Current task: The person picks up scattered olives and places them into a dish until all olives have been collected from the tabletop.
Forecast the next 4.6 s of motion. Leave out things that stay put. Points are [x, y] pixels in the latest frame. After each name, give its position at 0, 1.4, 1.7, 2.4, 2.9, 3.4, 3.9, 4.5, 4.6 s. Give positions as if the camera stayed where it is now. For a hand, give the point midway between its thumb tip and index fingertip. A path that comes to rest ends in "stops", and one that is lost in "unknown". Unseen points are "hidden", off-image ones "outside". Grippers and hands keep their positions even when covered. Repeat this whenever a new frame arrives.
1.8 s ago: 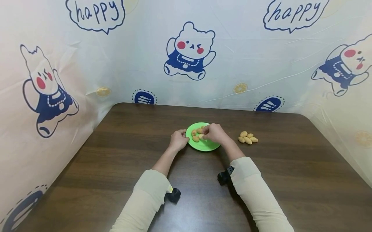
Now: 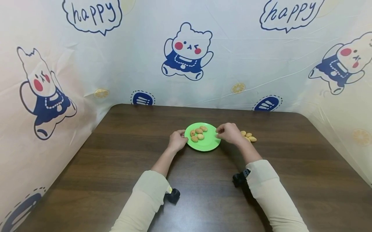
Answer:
right hand: [211, 134] [235, 136] [238, 137] stops

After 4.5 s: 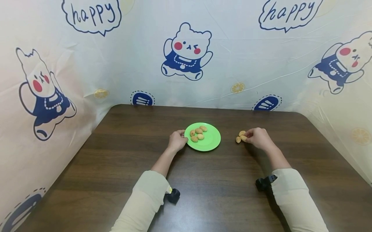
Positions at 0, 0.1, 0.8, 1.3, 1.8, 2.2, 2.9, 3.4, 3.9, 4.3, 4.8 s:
yellow-tan olive: [244, 138] [244, 138] [241, 136] [237, 135] [231, 135] [227, 134] [219, 134] [214, 133] [209, 133] [206, 134] [206, 134]
right hand: [240, 139] [240, 139] [238, 137] [233, 135] [229, 135] [224, 134] [214, 134] [210, 133] [205, 133] [202, 134] [202, 134]

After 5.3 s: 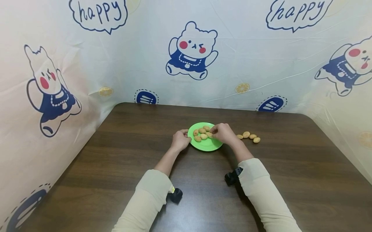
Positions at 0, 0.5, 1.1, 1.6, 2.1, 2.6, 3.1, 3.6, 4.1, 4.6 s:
right hand: [206, 134] [206, 134] [208, 134] [215, 133] [226, 133] [232, 133] [233, 134] stops

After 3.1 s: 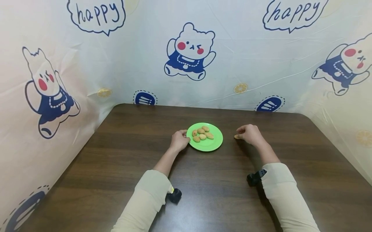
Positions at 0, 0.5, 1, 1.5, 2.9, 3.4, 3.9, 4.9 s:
yellow-tan olive: [238, 137] [237, 136] [236, 137] [236, 137] [228, 134] [224, 133] [219, 133] [214, 134]
right hand: [232, 134] [232, 135] [231, 136] [230, 137] [222, 134] [217, 133] [213, 132] [208, 133]

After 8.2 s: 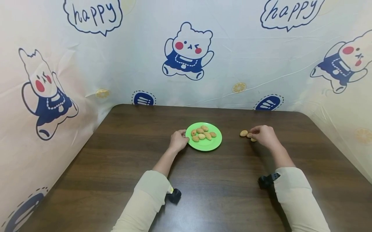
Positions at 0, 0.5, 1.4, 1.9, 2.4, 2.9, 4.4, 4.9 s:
yellow-tan olive: [253, 139] [253, 139] [253, 139] [253, 139] [253, 139] [253, 140] [233, 137] [225, 137]
right hand: [245, 134] [249, 137] [248, 138] [248, 138] [248, 140] [248, 140] [229, 137] [221, 137]

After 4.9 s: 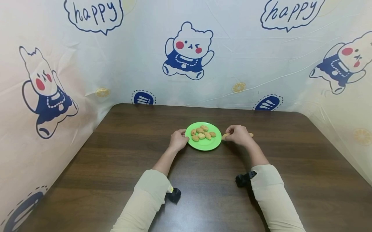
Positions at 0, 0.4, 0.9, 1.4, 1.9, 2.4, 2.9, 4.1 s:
yellow-tan olive: [226, 137] [225, 136] [217, 138] [212, 138] stops
right hand: [221, 137] [219, 137] [212, 137] [207, 138] [207, 138] [207, 138] [208, 137] [224, 129]

